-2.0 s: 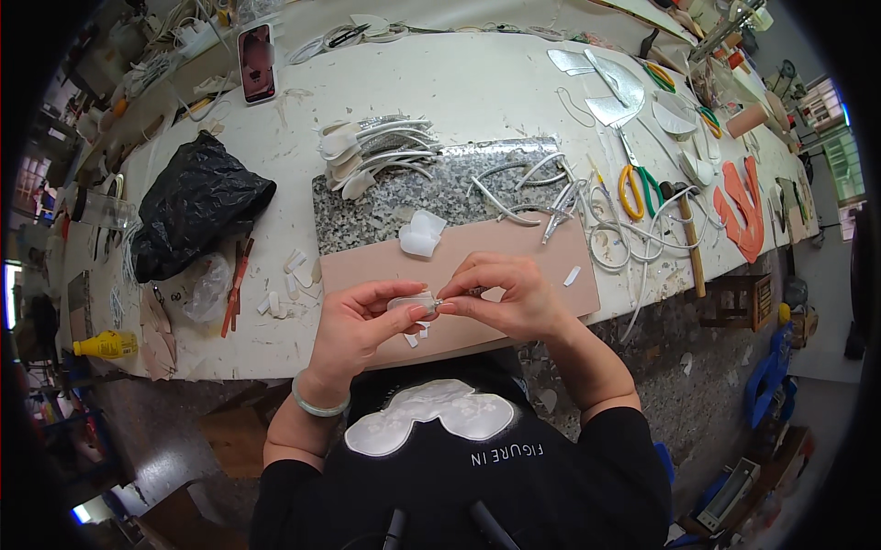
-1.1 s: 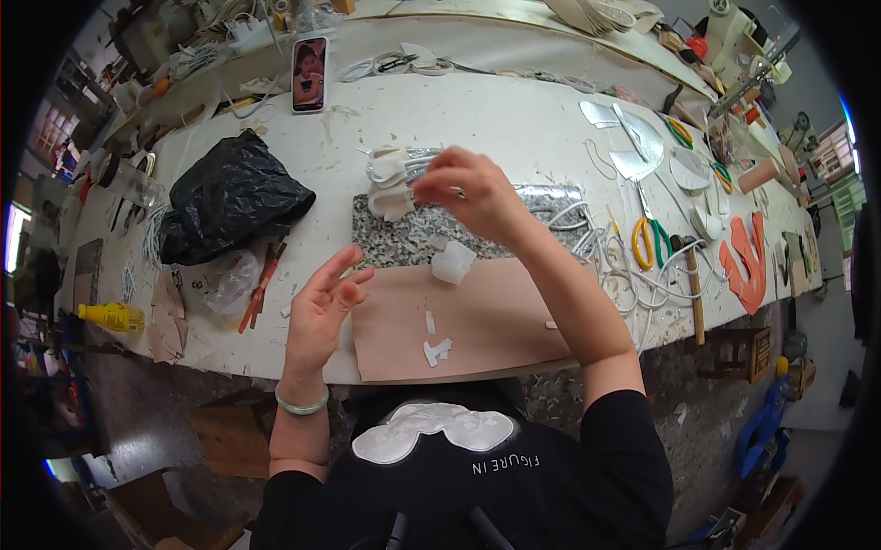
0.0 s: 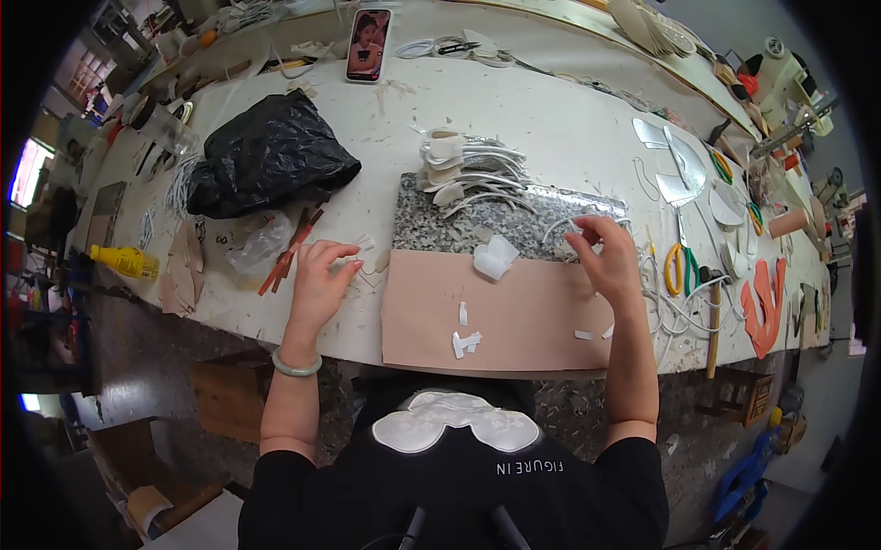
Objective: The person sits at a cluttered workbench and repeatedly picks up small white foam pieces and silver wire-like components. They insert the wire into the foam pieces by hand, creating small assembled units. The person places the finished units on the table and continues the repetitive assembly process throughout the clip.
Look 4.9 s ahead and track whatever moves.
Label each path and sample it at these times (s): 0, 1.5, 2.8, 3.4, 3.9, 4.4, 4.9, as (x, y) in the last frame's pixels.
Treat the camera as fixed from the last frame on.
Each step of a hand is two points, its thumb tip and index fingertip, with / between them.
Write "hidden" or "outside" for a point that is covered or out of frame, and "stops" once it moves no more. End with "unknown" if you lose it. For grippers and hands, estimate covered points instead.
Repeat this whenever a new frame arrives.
curved silver strap: (562, 224) (508, 289) (470, 290) (525, 298) (498, 308) (490, 318) (492, 319)
small beige adhesive tab: hidden hidden (447, 299) (469, 300) (463, 306) (464, 316) (466, 319)
left hand: (358, 266)/(353, 253) (358, 247)/(351, 239) (434, 289)/(438, 291) (457, 300)/(458, 279) (450, 310)/(455, 293) (456, 321)/(460, 306) (456, 319)/(461, 306)
right hand: (570, 236)/(579, 225) (488, 303)/(492, 281) (464, 296)/(460, 287) (483, 313)/(486, 300) (490, 323)/(482, 297) (487, 317)/(479, 326) (485, 313)/(481, 330)

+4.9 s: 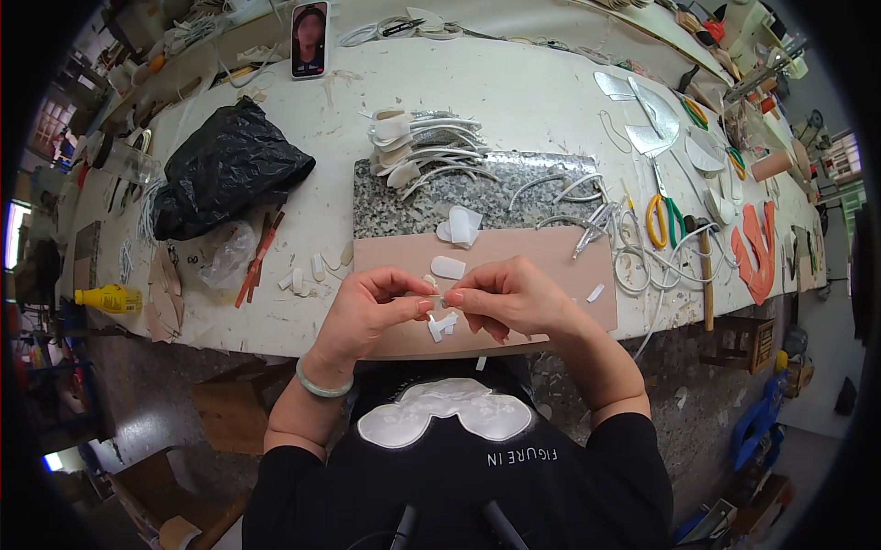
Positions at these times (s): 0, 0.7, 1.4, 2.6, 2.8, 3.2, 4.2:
curved silver strap: (452, 300) (451, 311) (503, 298) (487, 296) (488, 297) (485, 303) (429, 199)
white oval foam piece: (447, 267) (447, 267) (444, 267) (441, 301) (441, 299) (438, 298) (393, 206)
small beige adhesive tab: (435, 301) (436, 310) (474, 306) (443, 303) (443, 301) hidden hidden
left hand: (424, 303)/(429, 288) (434, 312)/(436, 297) (448, 272)/(447, 256) (425, 288)/(453, 284) (439, 302)/(455, 285) (439, 300)/(454, 281) (402, 212)/(396, 211)
right hand: (452, 293)/(453, 311) (445, 317)/(454, 323) (491, 310)/(482, 296) (465, 306)/(482, 281) (463, 306)/(481, 283) (458, 312)/(464, 272) (447, 207)/(439, 189)

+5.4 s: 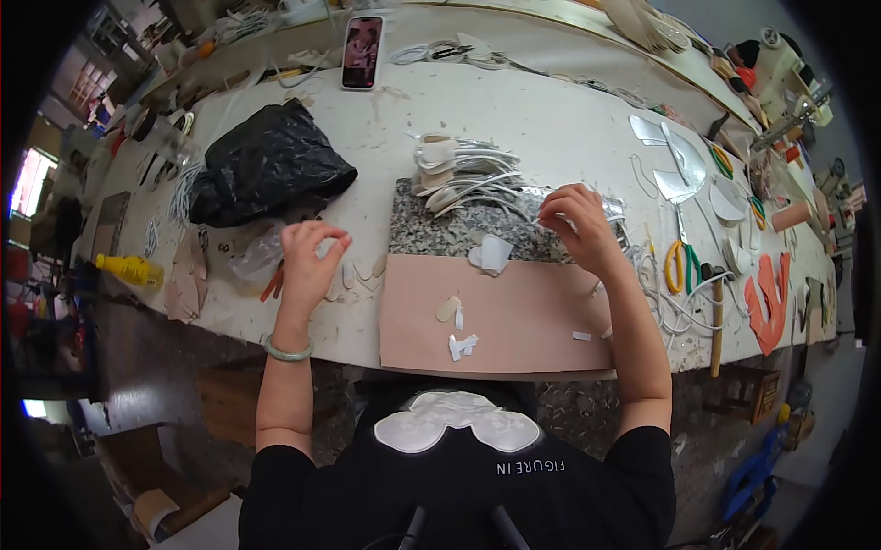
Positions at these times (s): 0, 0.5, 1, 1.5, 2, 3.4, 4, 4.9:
curved silver strap: (553, 213) (651, 227) (491, 301) (485, 323) (537, 327) (494, 323) (488, 333) (486, 340)
small beige adhesive tab: hidden (364, 268) (470, 306) (467, 302) (464, 301) (470, 331) (471, 337) (469, 340)
left hand: (351, 244)/(343, 233) (362, 260)/(355, 251) (464, 287)/(473, 282) (458, 307)/(467, 305) (440, 296)/(447, 303) (460, 334)/(470, 310) stops
right hand: (545, 223)/(547, 219) (625, 238)/(627, 213) (487, 302)/(481, 291) (488, 317)/(480, 300) (506, 330)/(503, 320) (491, 331)/(493, 321) (491, 336)/(495, 329) (475, 354)/(480, 340)

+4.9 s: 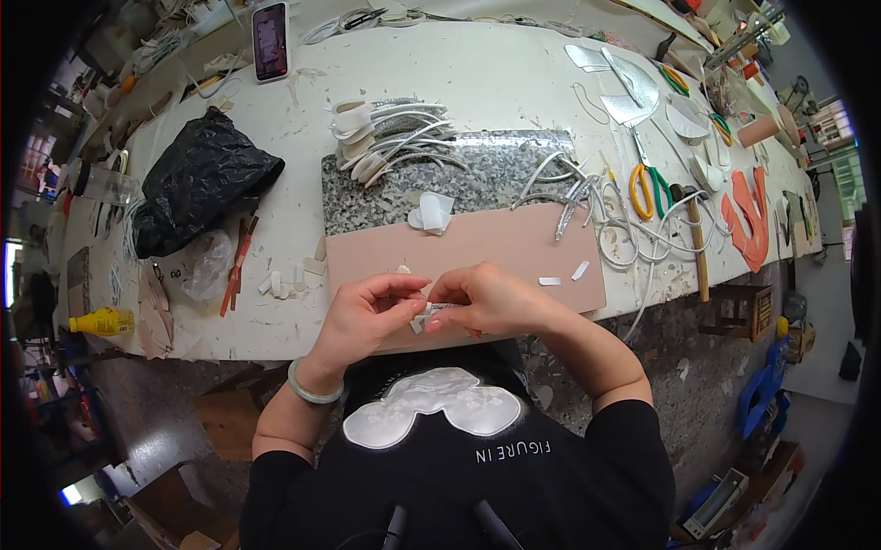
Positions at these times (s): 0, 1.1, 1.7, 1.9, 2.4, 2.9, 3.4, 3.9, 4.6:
curved silver strap: (443, 307) (451, 284) (453, 280) (454, 280) (451, 286) (478, 314) (473, 309) (401, 119) (409, 137)
white oval foam piece: hidden (407, 238) (411, 273) (412, 277) (412, 281) (409, 278) (396, 277) (349, 126) hidden
small beige adhesive tab: (425, 311) (427, 292) (413, 276) (413, 279) (413, 284) hidden hidden hidden hidden
left hand: (418, 305)/(424, 284) (415, 234)/(413, 225) (391, 275)/(415, 250) (390, 280)/(416, 253) (410, 289)/(416, 255) (410, 284)/(414, 254) (393, 283)/(393, 259) (293, 270)/(286, 250) (303, 269)/(297, 256)
right hand: (433, 325)/(439, 308) (456, 285)/(457, 284) (439, 277)/(440, 280) (441, 278)/(441, 281) (439, 283)/(443, 288) (439, 282)/(437, 280) (416, 290)/(421, 286) (385, 120)/(364, 119) (431, 195)/(419, 172)

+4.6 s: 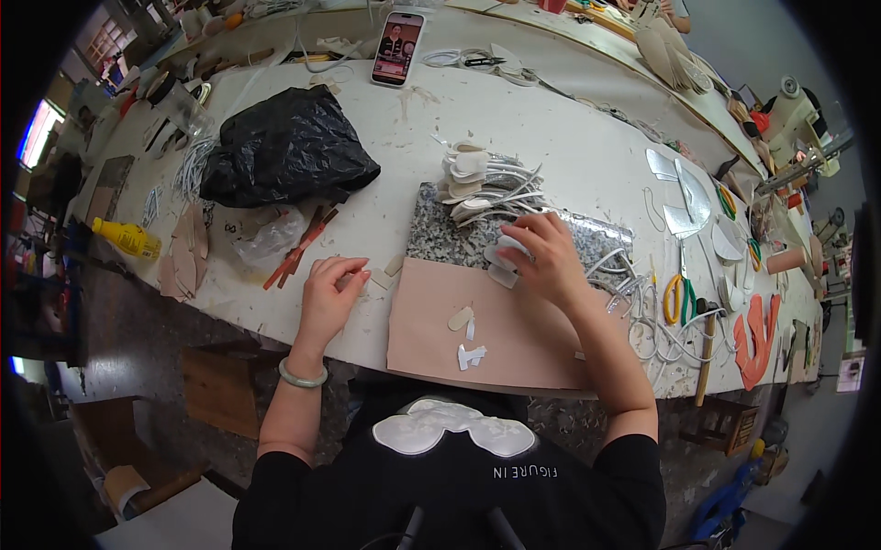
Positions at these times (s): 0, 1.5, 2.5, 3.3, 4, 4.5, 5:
curved silver strap: hidden hidden (635, 251) (515, 310) (483, 337) (488, 353) (563, 315)
small beige adhesive tab: hidden hidden hidden (372, 274) (465, 299) (456, 317) (471, 332)
stack of white foam pieces: (504, 260) (495, 290) stops
left hand: (365, 276)/(363, 261) (443, 291)/(442, 278) (353, 280)/(352, 268) (385, 274)/(376, 267) (448, 316)/(458, 300) (449, 328)/(462, 318) (447, 342)/(455, 338)
right hand: (507, 252)/(505, 228) (681, 317)/(685, 302) (643, 262)/(638, 245) (498, 313)/(501, 301) (480, 322)/(473, 290) (485, 344)/(469, 309) (525, 326)/(513, 332)

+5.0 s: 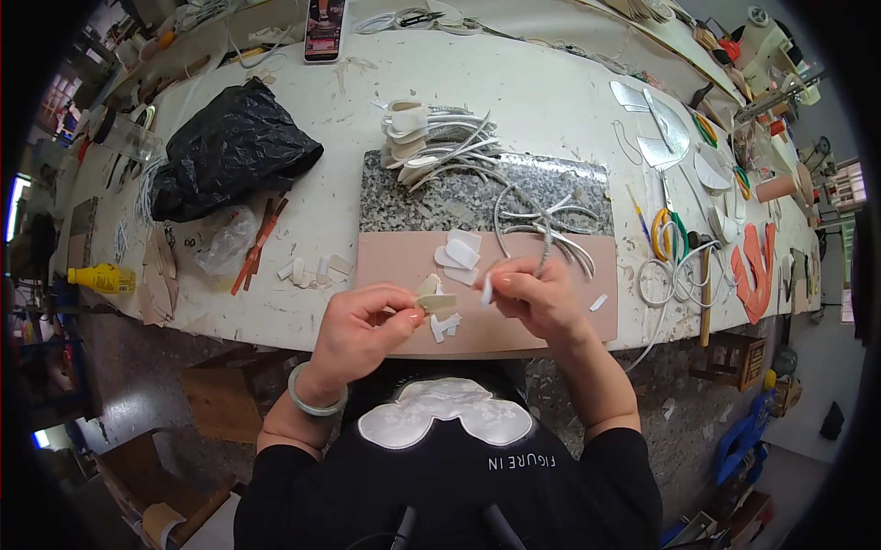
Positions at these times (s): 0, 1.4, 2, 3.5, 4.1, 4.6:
curved silver strap: (537, 268) (464, 318) (468, 319) (523, 301) (512, 304) (506, 308)
white oval foam piece: hidden (463, 253) (463, 253) (468, 277) (460, 314) (462, 320)
small beige adhesive tab: (436, 301) (440, 321) (442, 323) (474, 309) (459, 313) (462, 319)
left hand: (413, 316)/(421, 311) (433, 321)/(438, 308) (434, 320)/(441, 309) (456, 257)/(465, 256) (446, 293)/(458, 300) (449, 318)/(462, 304)
right hand: (495, 286)/(484, 294) (474, 324)/(466, 318) (473, 324)/(465, 319) (504, 315)/(502, 302) (491, 317)/(488, 302) (487, 324)/(483, 309)

